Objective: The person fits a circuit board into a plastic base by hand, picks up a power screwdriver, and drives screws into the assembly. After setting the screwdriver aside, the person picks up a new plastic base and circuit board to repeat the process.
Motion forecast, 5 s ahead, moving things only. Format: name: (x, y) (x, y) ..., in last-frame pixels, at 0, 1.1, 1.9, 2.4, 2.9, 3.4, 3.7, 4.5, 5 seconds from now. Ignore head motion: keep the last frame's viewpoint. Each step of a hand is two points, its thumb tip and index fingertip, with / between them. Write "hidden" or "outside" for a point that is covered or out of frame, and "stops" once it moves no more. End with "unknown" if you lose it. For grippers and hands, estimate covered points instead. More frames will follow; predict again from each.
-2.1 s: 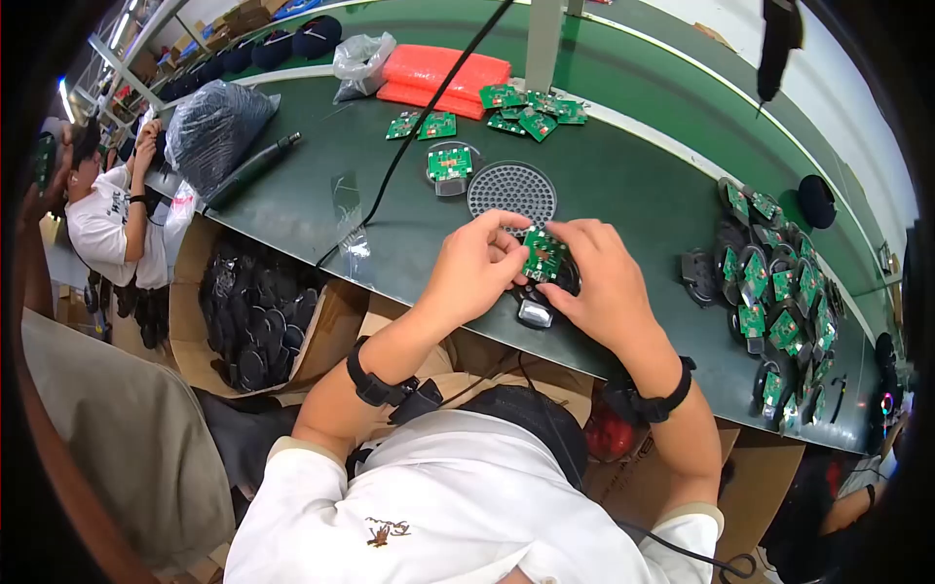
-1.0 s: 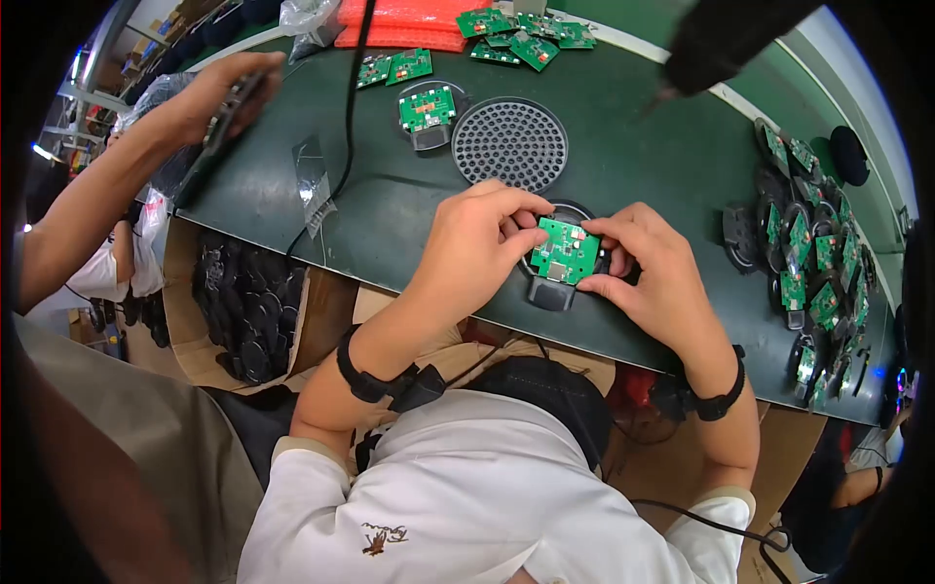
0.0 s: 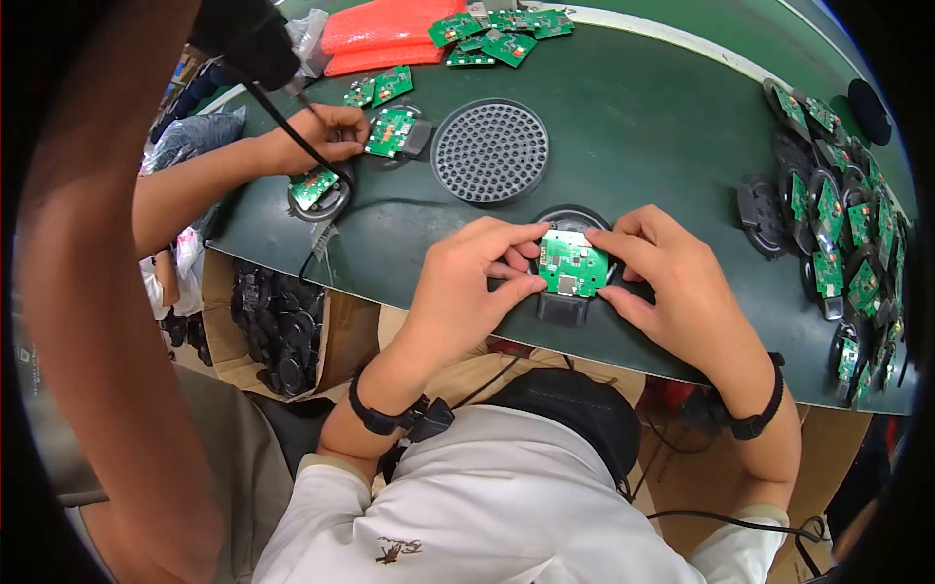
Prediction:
left hand: (532, 285)/(549, 224) (537, 265)/(535, 236) (540, 262)/(535, 229) (538, 274)/(534, 244) (537, 279)/(539, 251) (533, 273)/(537, 246) (530, 271)/(538, 246) (541, 280)/(541, 244) (532, 280)/(538, 242)
right hand: (613, 296)/(599, 242) (608, 293)/(600, 243) (608, 291)/(600, 244) (607, 292)/(603, 246) (609, 293)/(605, 248) (608, 293)/(605, 245) (600, 299)/(604, 244) (593, 292)/(603, 238) (596, 292)/(596, 232)

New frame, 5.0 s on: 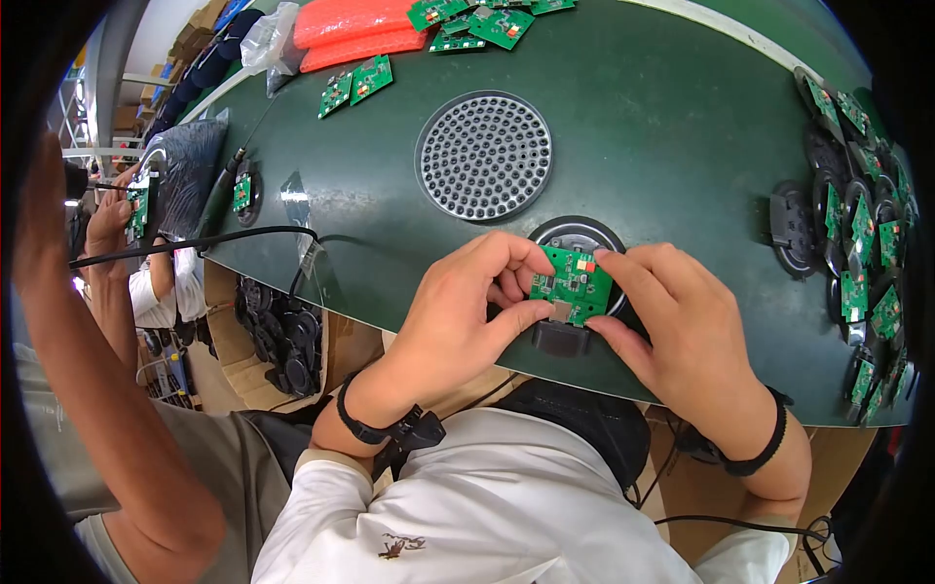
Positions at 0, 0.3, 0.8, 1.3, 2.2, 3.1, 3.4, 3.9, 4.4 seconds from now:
left hand: (534, 307)/(540, 265) (532, 290)/(533, 245) (533, 296)/(534, 245) (533, 294)/(538, 246) (536, 263)/(532, 250) (537, 270)/(529, 256) (540, 275)/(528, 262) (538, 280)/(527, 262) (534, 300)/(532, 286)

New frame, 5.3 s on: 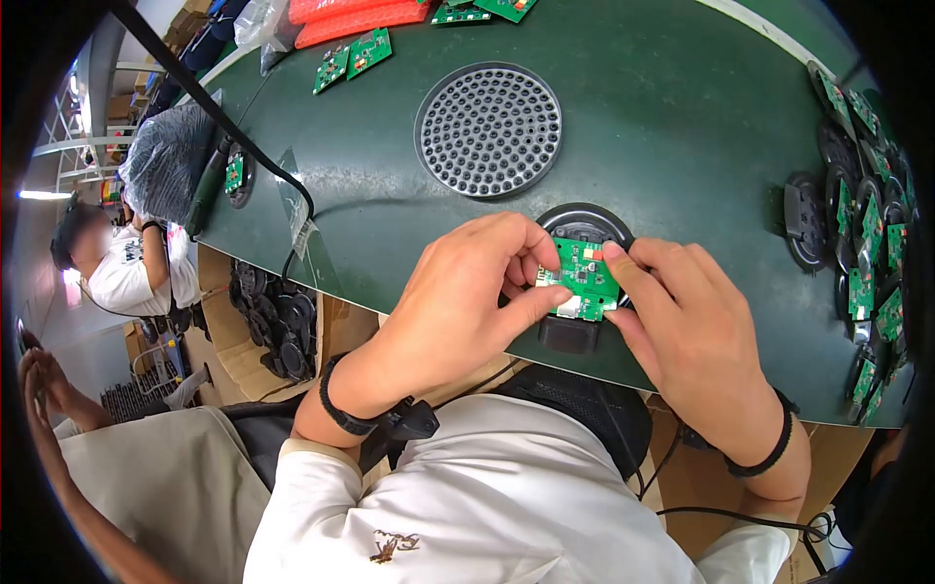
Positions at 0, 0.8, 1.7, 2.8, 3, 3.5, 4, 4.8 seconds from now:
green circuit board: (581, 279) (578, 278) (579, 277) (580, 273) (585, 271) (588, 292) (576, 294) (608, 261)
left hand: (554, 302)/(539, 266) (561, 312)/(545, 259) (549, 311)/(542, 255) (535, 285)/(547, 222) (539, 304)/(552, 212) (551, 345)/(542, 211) (552, 341)/(546, 213) (547, 328)/(544, 206)
right hand: (624, 319)/(618, 254) (624, 320)/(619, 253) (627, 312)/(623, 247) (625, 250)/(644, 239) (625, 264)/(643, 250) (632, 270)/(640, 258) (620, 278)/(626, 268) (653, 247)/(661, 227)

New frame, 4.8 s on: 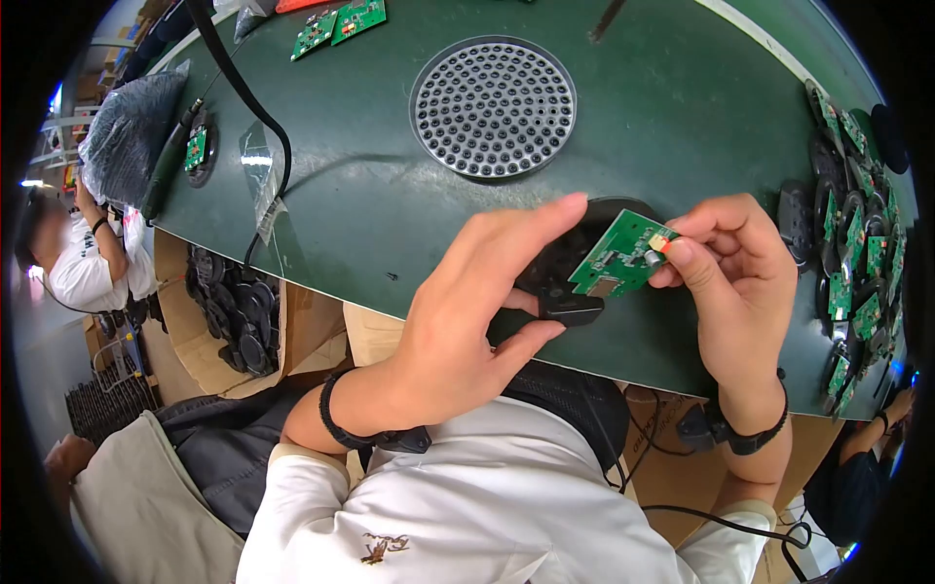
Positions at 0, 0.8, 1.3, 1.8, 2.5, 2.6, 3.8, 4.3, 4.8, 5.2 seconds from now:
green circuit board: (622, 254) (596, 275) (593, 264) (592, 263) (581, 266) stops
left hand: (549, 323)/(568, 192) (555, 329)/(563, 172) (563, 327)/(562, 161) (564, 327)/(566, 163) (537, 295)/(555, 215) (536, 297)/(550, 218) (547, 256)/(544, 220) (546, 232)/(540, 214) (544, 237)/(539, 219) (546, 237)/(538, 221)
right hand: (669, 243)/(678, 224) (648, 256)/(657, 247) (636, 244)/(643, 234) (637, 245)/(642, 237) (621, 249)/(627, 231) (620, 247)/(627, 229) (621, 246)/(637, 237) (621, 248)/(633, 234) stops

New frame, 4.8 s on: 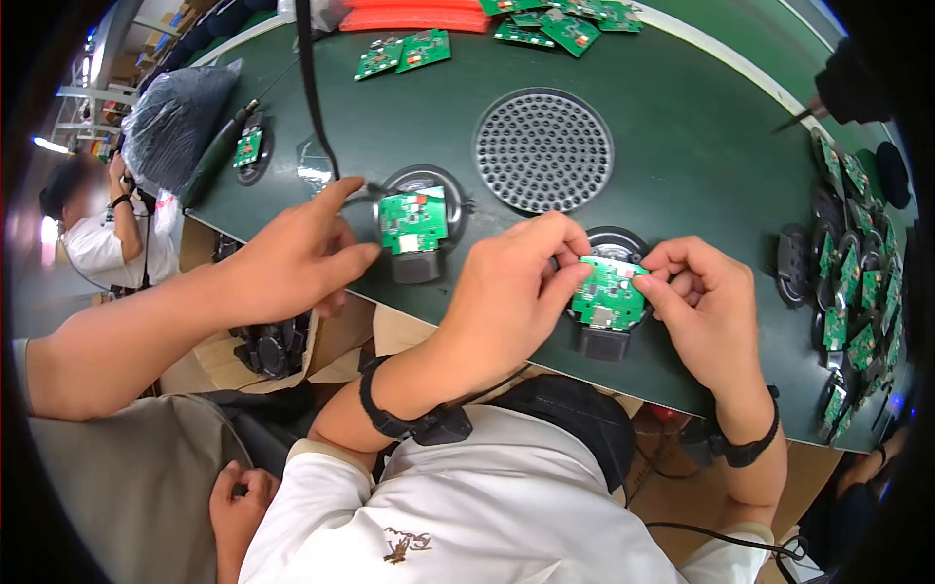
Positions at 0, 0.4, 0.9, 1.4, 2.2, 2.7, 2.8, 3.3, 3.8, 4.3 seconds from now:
left hand: (580, 267)/(577, 251) (581, 267)/(575, 253) (578, 269)/(575, 254) (576, 268)/(577, 253) (578, 272)/(576, 253) (577, 277)/(576, 254) (577, 275)/(573, 257) (576, 298)/(579, 259) (577, 318)/(579, 257) (577, 318)/(579, 257)

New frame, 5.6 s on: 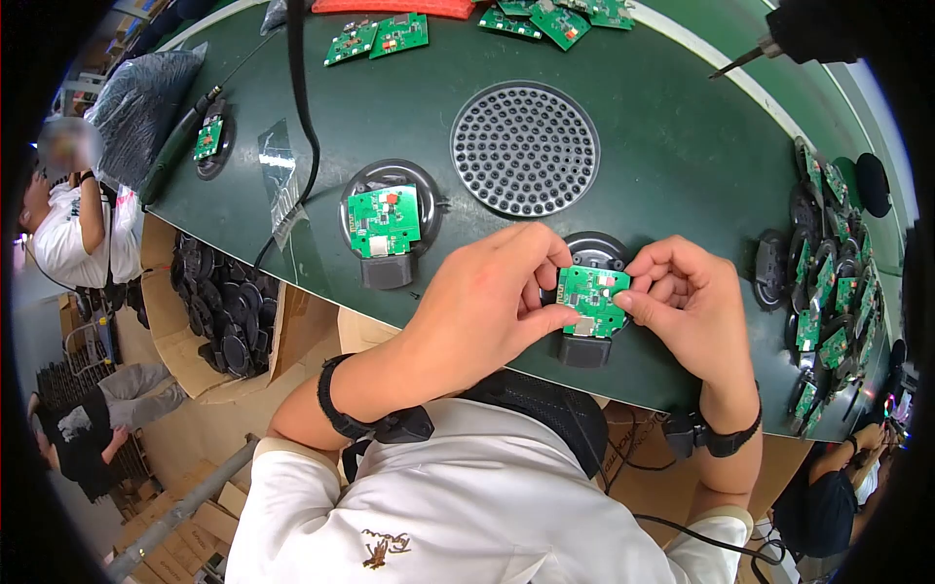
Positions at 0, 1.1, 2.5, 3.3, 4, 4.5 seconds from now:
left hand: (564, 316)/(560, 267) (533, 216)/(525, 208) (834, 185)/(798, 60) unknown

